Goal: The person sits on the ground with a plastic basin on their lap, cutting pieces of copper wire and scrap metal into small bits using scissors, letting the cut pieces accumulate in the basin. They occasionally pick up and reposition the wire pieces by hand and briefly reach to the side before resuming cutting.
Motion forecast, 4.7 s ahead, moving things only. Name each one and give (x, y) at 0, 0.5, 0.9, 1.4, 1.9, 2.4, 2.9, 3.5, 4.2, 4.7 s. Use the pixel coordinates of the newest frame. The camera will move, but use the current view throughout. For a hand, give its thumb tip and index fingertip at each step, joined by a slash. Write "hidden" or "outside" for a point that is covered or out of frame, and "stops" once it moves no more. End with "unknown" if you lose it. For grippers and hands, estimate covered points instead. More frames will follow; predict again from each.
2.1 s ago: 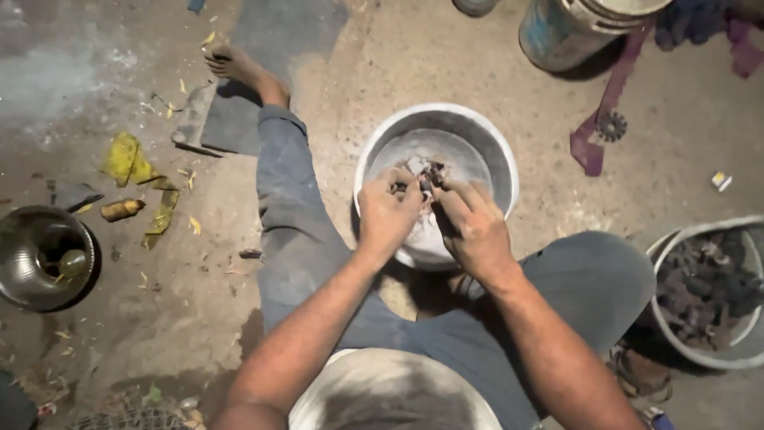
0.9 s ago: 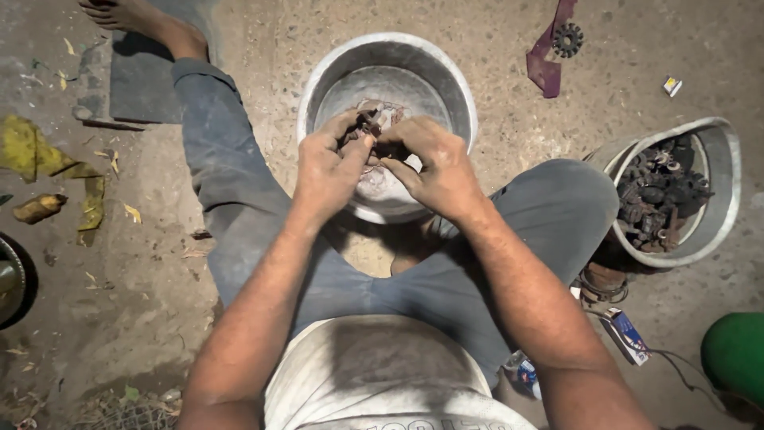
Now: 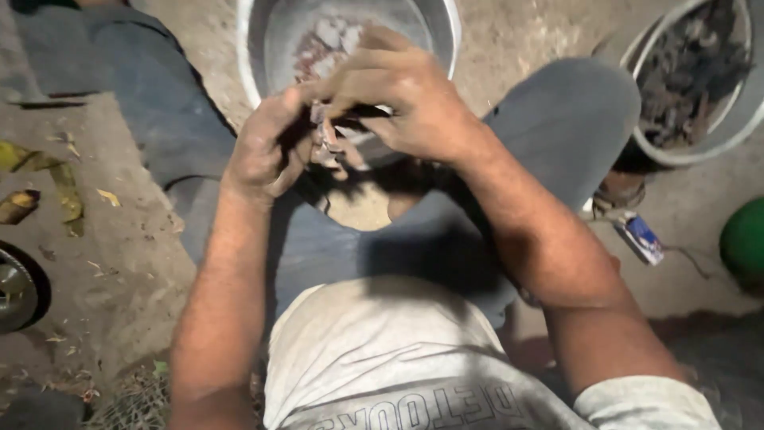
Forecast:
small metal motor core with copper windings: (325, 131) (309, 141) (314, 135) (322, 127) (330, 116) (330, 111) (303, 134) (298, 119) (292, 118) (293, 126)
orange-handled scissors: hidden hidden hidden hidden hidden (653, 168) (393, 162) (382, 156) (376, 153) (372, 155)
left hand: (291, 94)/(334, 85) (309, 133)/(303, 117) (320, 144)/(317, 126) (318, 137)/(312, 118) (290, 101)/(327, 85) (281, 97)/(324, 79) (245, 97)/(309, 96) (266, 94)/(300, 88) (263, 97)/(293, 85) (257, 104)/(303, 99)
right hand: (346, 119)/(332, 102) (651, 120)/(643, 104) (466, 202)/(470, 202) (458, 221)/(469, 202) (443, 200)/(453, 186) (680, 173)/(647, 173) (401, 184)/(402, 143) (396, 180)/(391, 141) (396, 180)/(390, 140) (387, 180)/(384, 143)

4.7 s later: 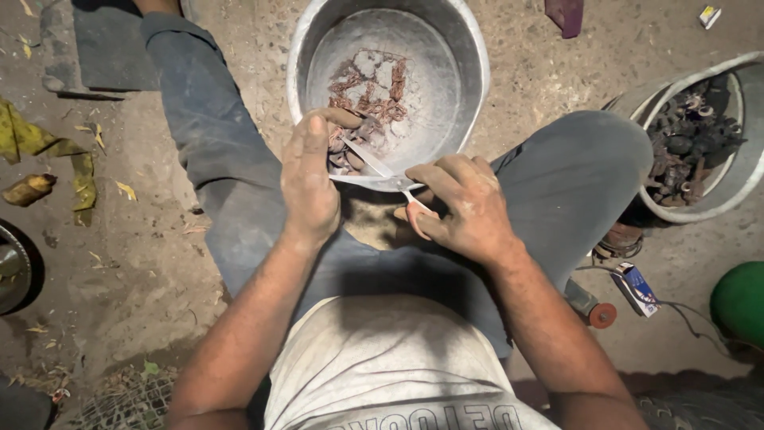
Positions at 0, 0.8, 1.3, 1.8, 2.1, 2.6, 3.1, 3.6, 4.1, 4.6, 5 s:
small metal motor core with copper windings: (339, 148) (356, 157) (398, 160) (422, 154) (418, 171) (422, 178) (433, 162) (472, 134) (468, 134) (442, 163) (465, 139)
orange-handled scissors: (401, 183) (461, 154) (439, 143) (481, 138) (454, 146) (455, 154) (446, 154) (508, 131) (509, 130) (481, 143) (521, 131)
left hand: (313, 126)/(349, 126) (328, 123)/(363, 133) (356, 114)/(409, 135) (395, 135)/(405, 128) (399, 95)/(406, 100) (358, 41)/(366, 52) (380, 45)/(384, 57) (381, 81)/(370, 12) (417, 128)/(410, 88) (425, 107)/(425, 111) (384, 73)/(382, 74)
right hand: (411, 208)/(414, 173) (438, 182)/(450, 152) (412, 167)/(425, 150) (451, 157)/(449, 136) (429, 169)/(432, 154) (431, 177)/(432, 161) (438, 163)/(438, 154) (476, 139)/(482, 124) (475, 138)/(481, 123) (452, 160)/(454, 144) (483, 143)/(488, 129)

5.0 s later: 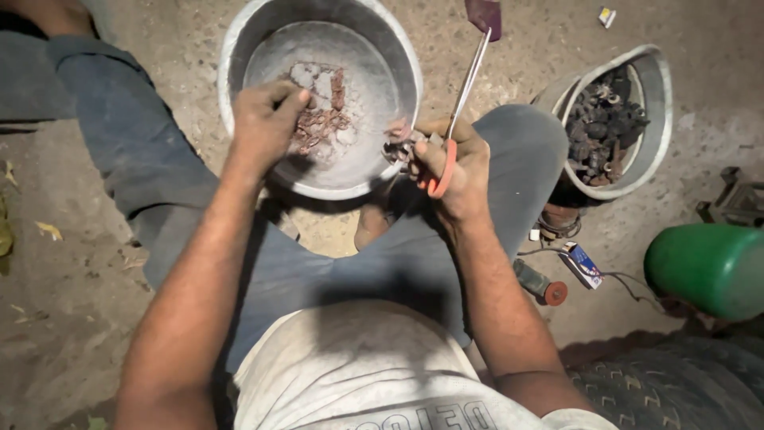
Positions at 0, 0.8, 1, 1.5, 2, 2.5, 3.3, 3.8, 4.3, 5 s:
small metal motor core with copper windings: (402, 143) (408, 138) (381, 171) (381, 156) (378, 166) (379, 166) (380, 173) (385, 165) (380, 167) (402, 139)
orange-handled scissors: (452, 131) (451, 131) (418, 156) (404, 147) (394, 160) (398, 155) (411, 152) (423, 150) (404, 154) (430, 137)
left hand: (316, 85)/(315, 86) (342, 136)/(339, 129) (324, 98)/(314, 96) (365, 166)/(385, 118) (370, 172)/(362, 146) (336, 97)/(327, 90) (339, 106)/(327, 103) (320, 99)/(314, 88) (373, 137)/(379, 126) (323, 82)/(317, 78)
right hand: (419, 145)/(423, 132) (415, 144)/(419, 130) (389, 176)/(389, 159) (388, 171)/(394, 152) (386, 165)/(392, 156) (387, 172)/(389, 159) (393, 170)/(394, 159) (396, 172)/(399, 155) (388, 170)/(392, 157) (406, 154)/(414, 139)

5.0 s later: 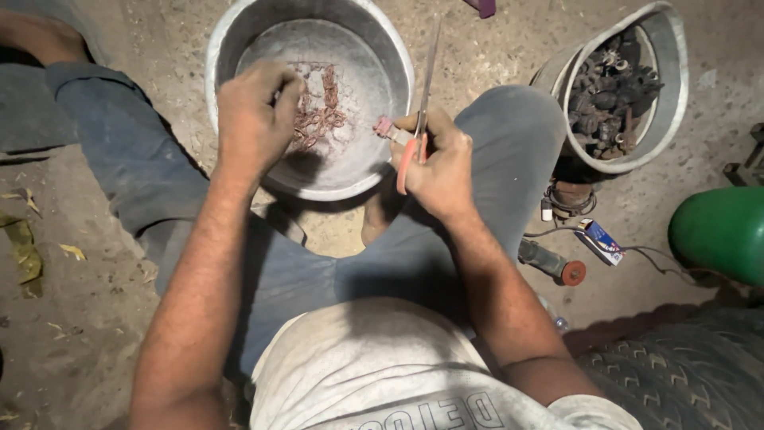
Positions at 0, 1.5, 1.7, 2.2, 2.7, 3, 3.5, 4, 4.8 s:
small metal motor core with copper windings: (392, 131) (375, 150) (373, 150) (376, 151) (386, 145) (374, 164) (397, 135) (393, 134) (388, 152)
orange-handled scissors: (420, 127) (410, 135) (398, 141) (394, 142) (406, 138) (404, 146) (447, 124) (434, 125) (436, 128)
left hand: (306, 82)/(300, 78) (356, 144)/(371, 124) (353, 129)/(350, 116) (326, 92)/(321, 62) (353, 145)/(348, 134) (319, 95)/(310, 97) (303, 119)/(300, 89) (362, 132)/(369, 118) (308, 100)/(312, 80)
right hand: (397, 147)/(405, 131) (385, 161)/(389, 144) (379, 155)/(386, 147) (384, 157)/(391, 147) (390, 145)/(406, 143) (385, 161)/(394, 150) (409, 141)/(417, 132) (403, 143)/(414, 135) (399, 149)/(411, 145)

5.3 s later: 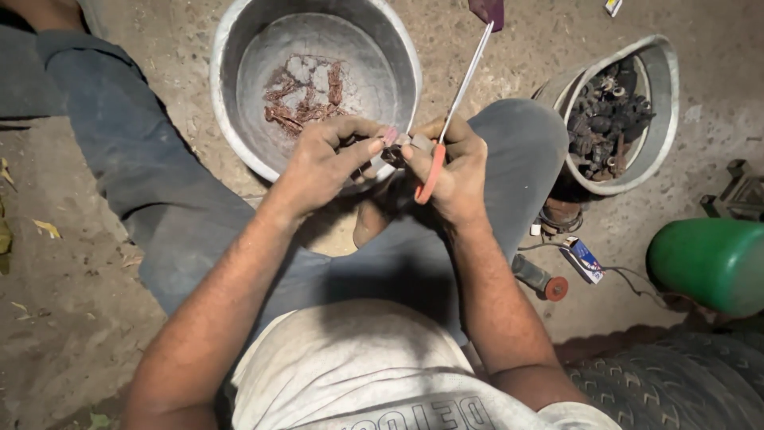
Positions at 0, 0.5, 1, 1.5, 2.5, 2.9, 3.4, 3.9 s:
small metal motor core with copper windings: (396, 143) (398, 134) (392, 134) (378, 150) (388, 148) (387, 143) (388, 150) (392, 152)
orange-handled scissors: (443, 135) (445, 137) (437, 137) (426, 142) (434, 138) (433, 136) (444, 132) (442, 134)
left hand: (382, 145)/(389, 135) (379, 150)/(374, 153) (348, 142)/(349, 149) (354, 148)/(373, 124) (369, 168)/(363, 160) (375, 162)/(366, 162) (372, 152)/(365, 137) (370, 153)/(366, 149)
right hand: (406, 147)/(416, 144) (408, 143)/(418, 135) (400, 143)/(412, 135) (393, 162)/(400, 146) (399, 149)/(410, 144) (396, 147)/(409, 141) (408, 142)/(418, 142) (405, 143)/(417, 145)

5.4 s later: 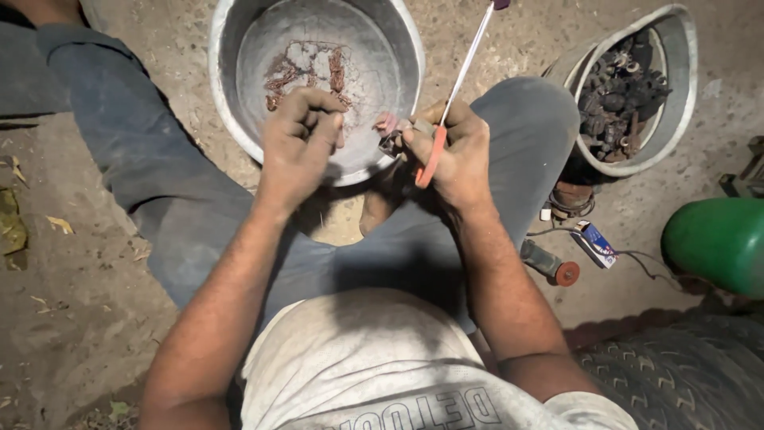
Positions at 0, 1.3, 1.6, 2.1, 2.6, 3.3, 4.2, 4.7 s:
small metal motor core with copper windings: (394, 133) (407, 131) (587, 126) hidden hidden hidden hidden hidden
orange-handled scissors: (444, 119) (464, 119) (605, 148) hidden hidden hidden hidden hidden
bunch of copper wire scraps: (306, 75) (306, 75) (306, 75) (306, 75) (306, 75) (306, 75) (335, 77) (314, 87)
left hand: (339, 115)/(337, 110) (308, 162)/(301, 125) (287, 169)/(300, 156) (299, 154)/(292, 141) (367, 117)/(371, 80) (297, 103)/(287, 109) (365, 66)/(344, 66) outside/(298, 8)
right hand: (408, 132)/(420, 128) (424, 129)/(435, 121) (641, 131)/(636, 118) (437, 215)/(431, 203) (442, 271)/(436, 265) (424, 236)/(419, 236) (323, 113)/(323, 26) (314, 79)/(321, 88)

